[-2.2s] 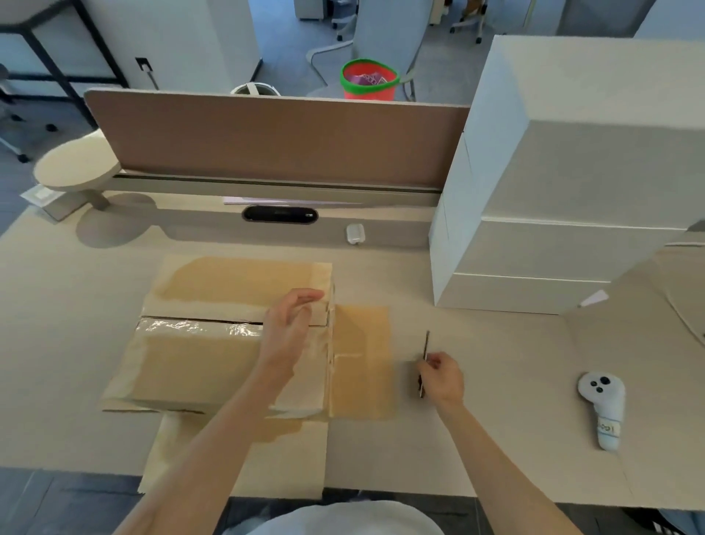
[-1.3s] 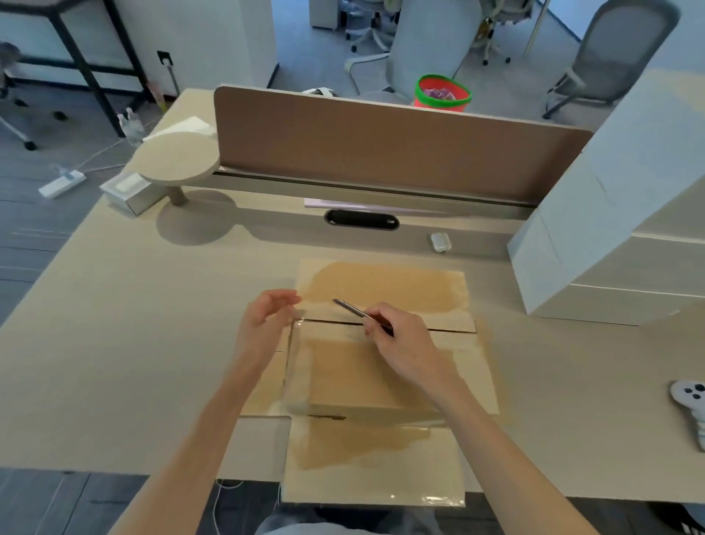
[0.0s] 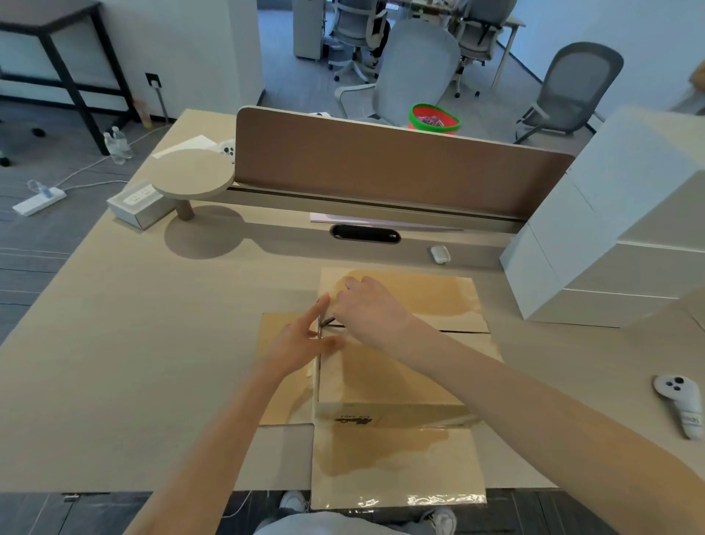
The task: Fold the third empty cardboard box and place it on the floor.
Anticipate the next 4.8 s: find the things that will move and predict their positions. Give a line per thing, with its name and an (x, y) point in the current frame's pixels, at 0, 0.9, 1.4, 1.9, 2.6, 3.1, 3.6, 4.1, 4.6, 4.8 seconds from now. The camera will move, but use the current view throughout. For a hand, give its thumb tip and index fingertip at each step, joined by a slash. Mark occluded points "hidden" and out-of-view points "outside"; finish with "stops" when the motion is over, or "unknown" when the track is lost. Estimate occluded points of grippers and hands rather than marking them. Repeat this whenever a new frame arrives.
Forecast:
brown cardboard box: (397, 359) (400, 356) (422, 356) stops
slim metal utility knife: (329, 320) (404, 321) (444, 324) (495, 324) (542, 328) (548, 328) (548, 345) (542, 348) (540, 364) (550, 362)
left hand: (346, 337)/(326, 293) (349, 342)/(377, 321) (397, 337)/(412, 332) (449, 331)/(458, 324) (476, 326)/(470, 328) (495, 342)/(491, 330) (506, 358)/(488, 330) (500, 358)/(494, 335) stops
right hand: (344, 316)/(342, 318) (427, 306)/(420, 315) (463, 308)/(458, 315) (516, 306)/(501, 304) (555, 310)/(552, 312) (559, 330)/(554, 338) (554, 346)/(537, 340) (552, 351)/(532, 344) (555, 369)/(536, 366) (560, 367)/(543, 367)

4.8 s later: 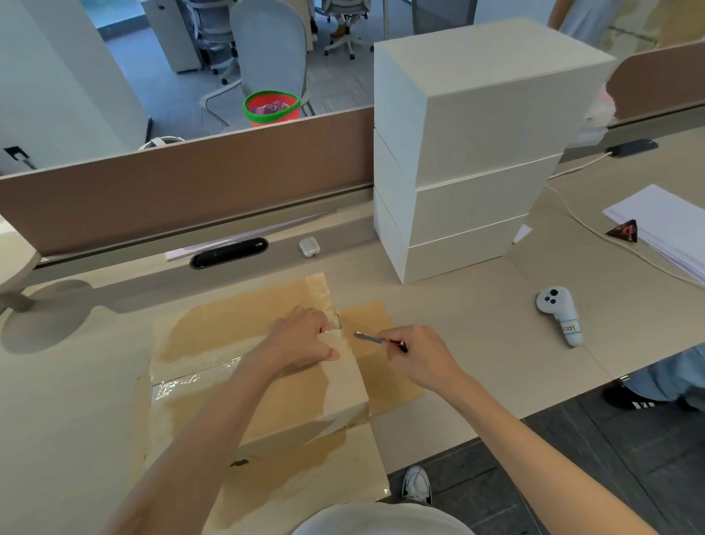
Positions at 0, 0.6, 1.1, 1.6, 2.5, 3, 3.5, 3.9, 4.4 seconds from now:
slim metal utility knife: (380, 340) (357, 329) (383, 365) (371, 331) (352, 321) (356, 330) (358, 324) (356, 336) (371, 314)
left hand: (336, 352)/(326, 330) (339, 353)/(327, 333) (335, 350)/(323, 330) (326, 337)/(316, 277) (322, 329)/(304, 292) (324, 332)/(304, 293) (324, 331)/(298, 297) (322, 334)/(296, 306) (323, 329)/(302, 290)
right hand: (390, 342)/(374, 347) (379, 336)/(373, 344) (401, 365)/(395, 375) (385, 333)/(378, 344) (372, 330)/(354, 331) (376, 338)/(364, 347) (374, 333)/(355, 331) (376, 343)/(362, 353) (389, 321)/(372, 322)

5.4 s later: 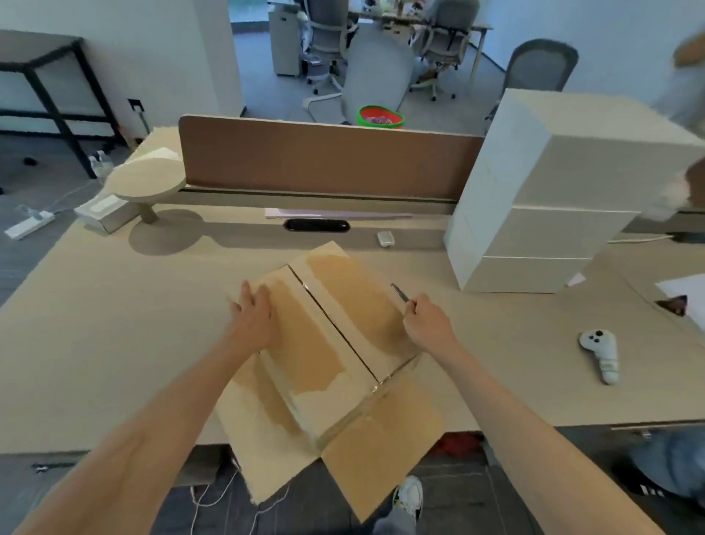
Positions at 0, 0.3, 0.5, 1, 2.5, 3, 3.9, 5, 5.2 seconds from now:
brown cardboard box: (325, 347) (333, 360) (339, 358) (339, 347) (346, 338) (345, 336) (343, 348) (349, 356) (351, 355)
slim metal utility knife: (402, 295) (395, 300) (379, 269) (338, 259) (353, 267) (348, 267) (383, 242) (523, 353) (523, 353)
left hand: (269, 306)/(260, 288) (282, 299)/(285, 287) (294, 287)/(294, 272) (304, 283)/(311, 272) (324, 273)/(325, 284) (323, 272)/(322, 284) (319, 271)/(323, 266) (361, 329)/(305, 301) (356, 328)/(302, 296)
right hand: (411, 304)/(411, 311) (404, 307)/(405, 316) (386, 269)/(389, 282) (348, 245)/(349, 257) (363, 256)/(365, 265) (359, 254)/(360, 263) (395, 240)/(391, 250) (468, 321)/(469, 307) (381, 319)/(395, 298)

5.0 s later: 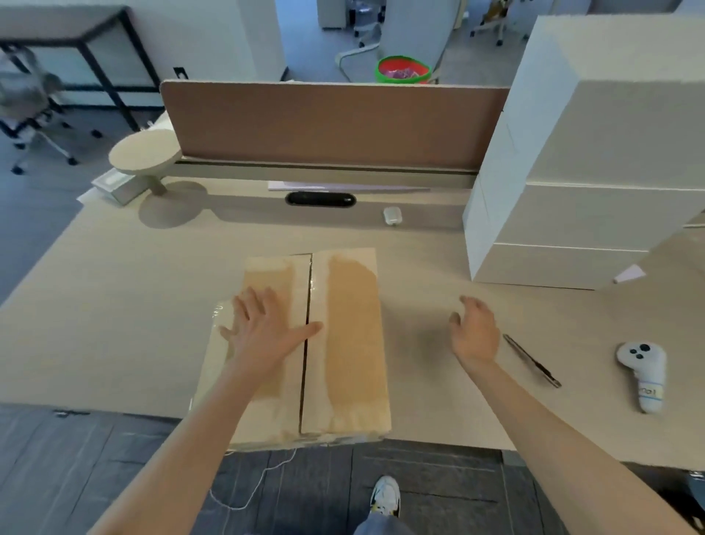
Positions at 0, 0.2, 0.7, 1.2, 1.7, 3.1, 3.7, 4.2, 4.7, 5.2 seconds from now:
brown cardboard box: (306, 351) (306, 350) (272, 353) (290, 348) (291, 334) outside outside outside outside (35, 229)
left hand: (320, 323)/(265, 288) (314, 322)/(262, 282) (226, 324)/(224, 283) (235, 349)/(248, 331) (224, 343)/(231, 337) outside outside outside outside (6, 206)/(0, 214)
right hand: (458, 318)/(463, 301) (339, 314)/(364, 290) (304, 300)/(340, 293) (379, 288)/(395, 259) (341, 204)/(352, 166) outside outside outside outside (79, 218)/(84, 210)

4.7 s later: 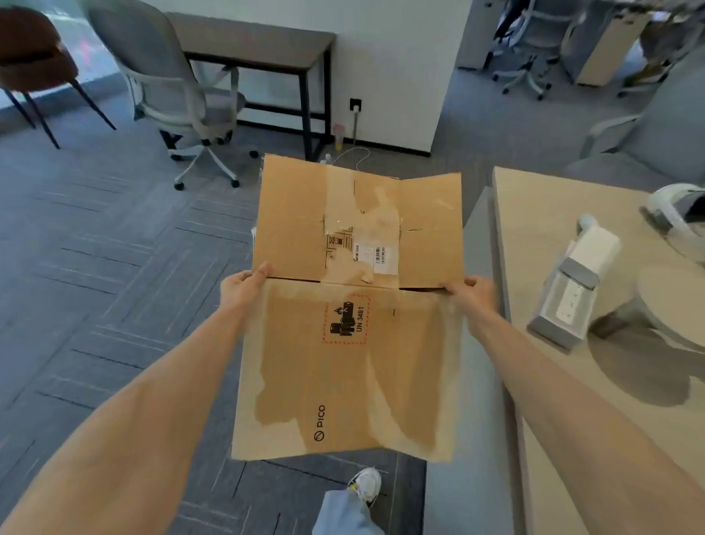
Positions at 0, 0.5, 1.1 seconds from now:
brown cardboard box: (355, 309) (350, 319) (363, 365)
left hand: (271, 265)/(275, 280) (312, 282)/(305, 292) (332, 336)/(331, 332)
right hand: (444, 280)/(450, 290) (405, 314)/(406, 302) (398, 345)/(399, 341)

